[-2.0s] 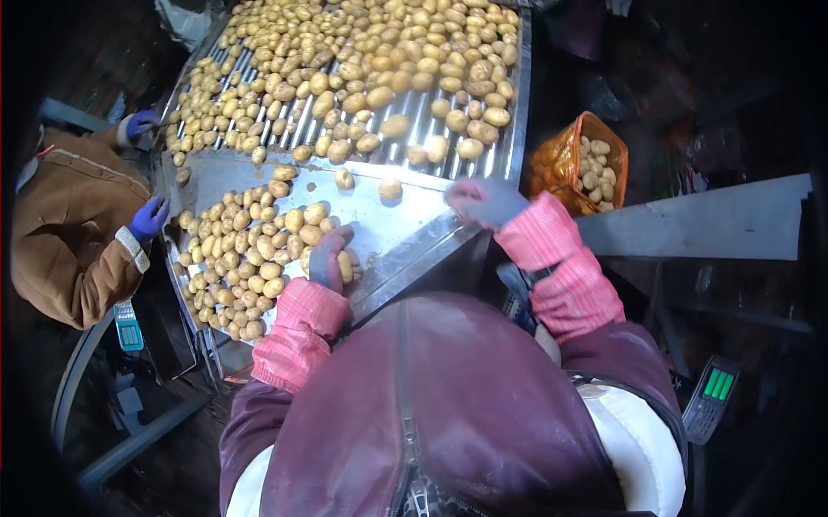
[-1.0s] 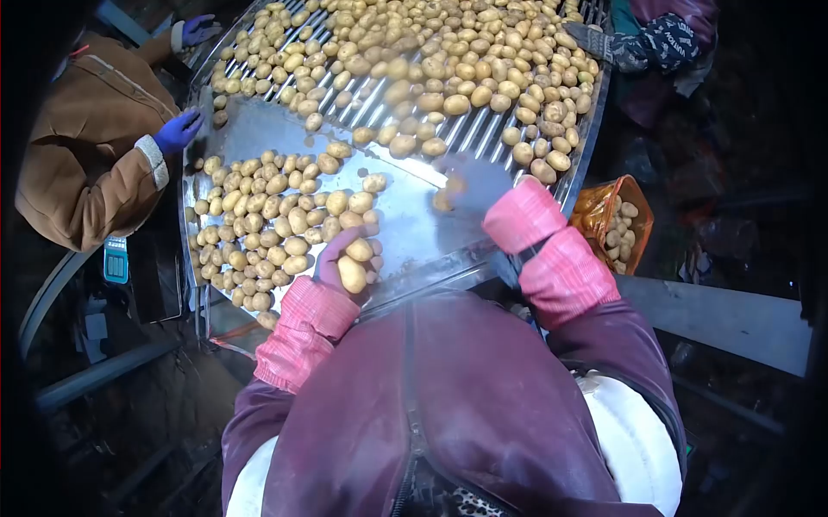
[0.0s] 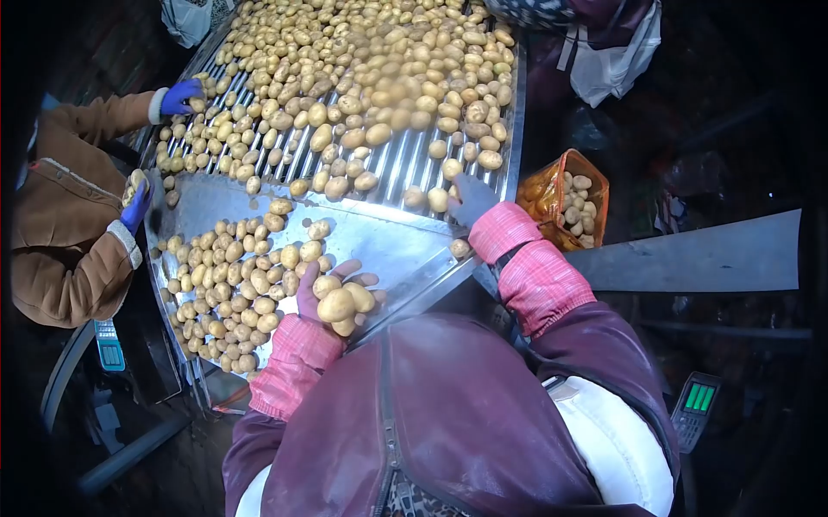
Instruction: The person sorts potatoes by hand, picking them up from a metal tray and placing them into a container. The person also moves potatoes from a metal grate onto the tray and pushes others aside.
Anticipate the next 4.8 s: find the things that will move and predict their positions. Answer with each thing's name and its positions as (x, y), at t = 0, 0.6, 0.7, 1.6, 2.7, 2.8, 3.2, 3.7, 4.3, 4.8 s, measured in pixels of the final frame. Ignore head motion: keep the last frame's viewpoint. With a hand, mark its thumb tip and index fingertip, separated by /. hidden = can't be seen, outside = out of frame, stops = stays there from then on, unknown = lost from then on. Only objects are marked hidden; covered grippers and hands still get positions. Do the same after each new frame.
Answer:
handful of yellow potatoes: (342, 302) (341, 298) (341, 298) (337, 299) (364, 288) (384, 288) (481, 322) (563, 366) (597, 382) (592, 372)
left hand: (307, 260)/(353, 262) (307, 261)/(354, 258) (308, 260)/(353, 255) (306, 265)/(348, 257) (337, 256)/(369, 250) (358, 256)/(391, 257) (466, 287)/(485, 297) (580, 362)/(583, 368) (619, 367)/(608, 374) (521, 331)/(513, 332)
right hand: (449, 201)/(455, 187) (451, 185)/(443, 163) (443, 186)/(435, 162) (452, 156)/(452, 141) (367, 284)/(361, 249) (385, 293)/(382, 248) (502, 329)/(495, 284) (584, 363)/(579, 340) (600, 391)/(612, 385) (591, 405)/(593, 402)

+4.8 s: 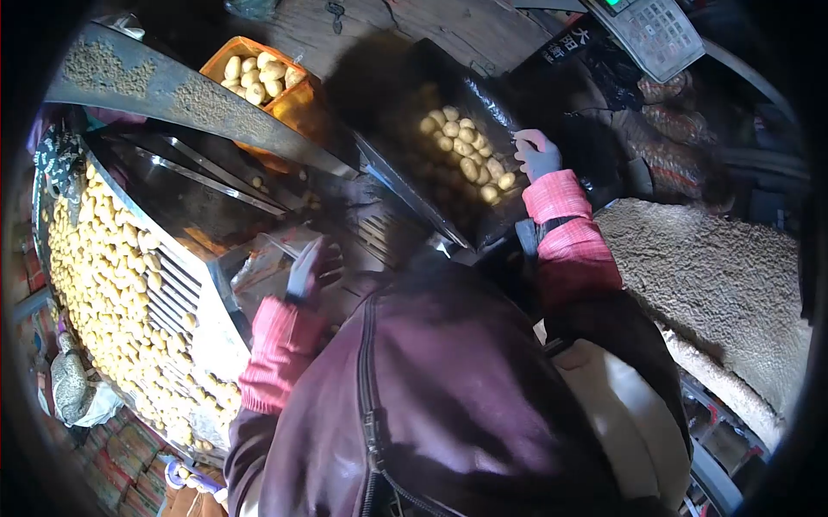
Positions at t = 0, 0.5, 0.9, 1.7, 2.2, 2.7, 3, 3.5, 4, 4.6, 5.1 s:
oval yellow potato: hidden hidden hidden (336, 142) (324, 173) hidden hidden hidden hidden hidden hidden
left hand: (318, 244)/(329, 241) (304, 307)/(310, 301) (264, 324)/(254, 309) (249, 334)/(219, 333) (250, 332)/(219, 332) (247, 359)/(218, 358) (279, 409)/(255, 405) (292, 448)/(283, 446) (295, 461)/(289, 461) (280, 458)/(272, 445) (283, 460)/(275, 448)
right hand: (517, 144)/(515, 138) (469, 177)/(476, 170) (460, 178)/(462, 172) (357, 120)/(324, 132) (325, 157)/(322, 153) (229, 312)/(218, 303) (218, 369)/(212, 366) (252, 430)/(245, 434) (246, 413)/(244, 418) (244, 437)/(246, 446) (252, 430)/(249, 433)

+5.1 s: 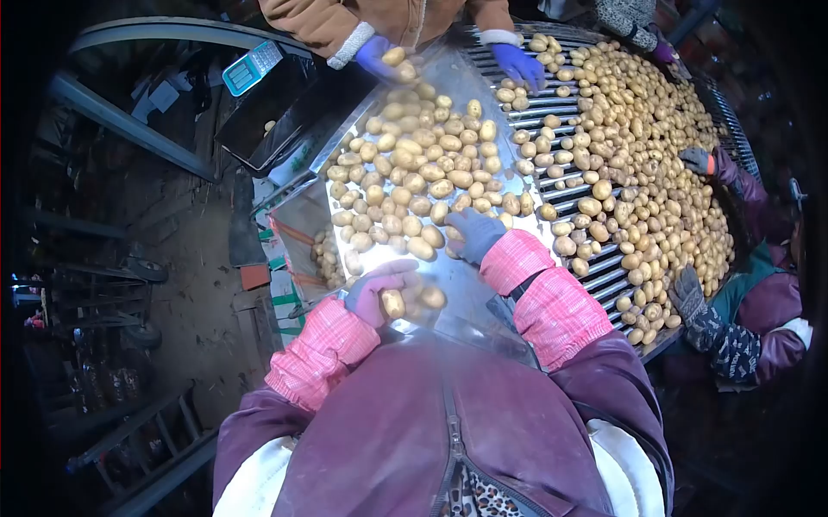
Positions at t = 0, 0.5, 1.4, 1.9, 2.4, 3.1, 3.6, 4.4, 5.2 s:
handful of yellow potatoes: (401, 301) (398, 285) (390, 284) (383, 285) (380, 279) (410, 279) (412, 289) (418, 294) (437, 302)
left hand: (400, 277)/(414, 265) (392, 250)/(418, 252) (379, 249)/(406, 253) (371, 250)/(402, 255) (365, 243)/(404, 242) (398, 246)/(432, 254) (407, 253)/(434, 264) (416, 258)/(436, 278) (443, 264)/(457, 293)
right hand: (452, 248)/(448, 226) (414, 197)/(409, 186) (448, 231)/(437, 216) (427, 157)/(424, 144) (414, 266)/(408, 250) (490, 258)/(491, 234) (510, 313)/(516, 285) (545, 248)/(566, 223) (567, 222)/(577, 202)

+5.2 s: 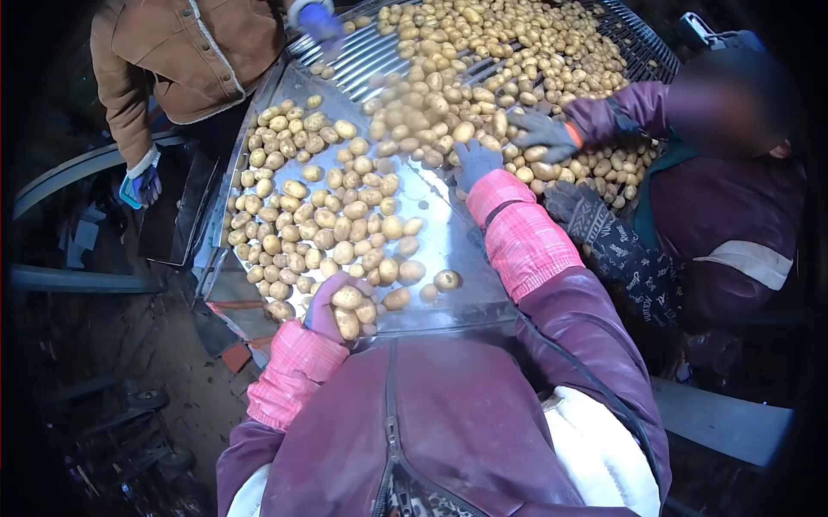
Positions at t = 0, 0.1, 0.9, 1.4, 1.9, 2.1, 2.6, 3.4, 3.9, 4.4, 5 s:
handful of yellow potatoes: (352, 310) (353, 307) (365, 285) (359, 289) (350, 298) (347, 301) (352, 307) (397, 332) (526, 396) (539, 463) hidden
round yellow potato: hidden hidden hidden hidden (430, 234) (506, 201) (408, 276) (522, 305) (557, 440) hidden hidden
left hand: (339, 275)/(366, 292) (343, 273)/(368, 283) (350, 249)/(384, 238) (346, 261)/(376, 253) (339, 274)/(373, 271) (334, 281)/(366, 275) (338, 283)/(373, 283) (411, 323)/(436, 328) (570, 412)/(563, 427) (585, 470)/(574, 470) (522, 384)/(526, 354)
right hand: (454, 171)/(455, 147) (443, 176)/(449, 156) (462, 160)/(457, 143) (455, 151)/(442, 135) (431, 253)/(431, 223) (495, 209)/(507, 192) (405, 297)/(409, 263) (519, 319)/(511, 294) (568, 431)/(568, 413) (539, 473)/(545, 467) (556, 354)/(561, 343)

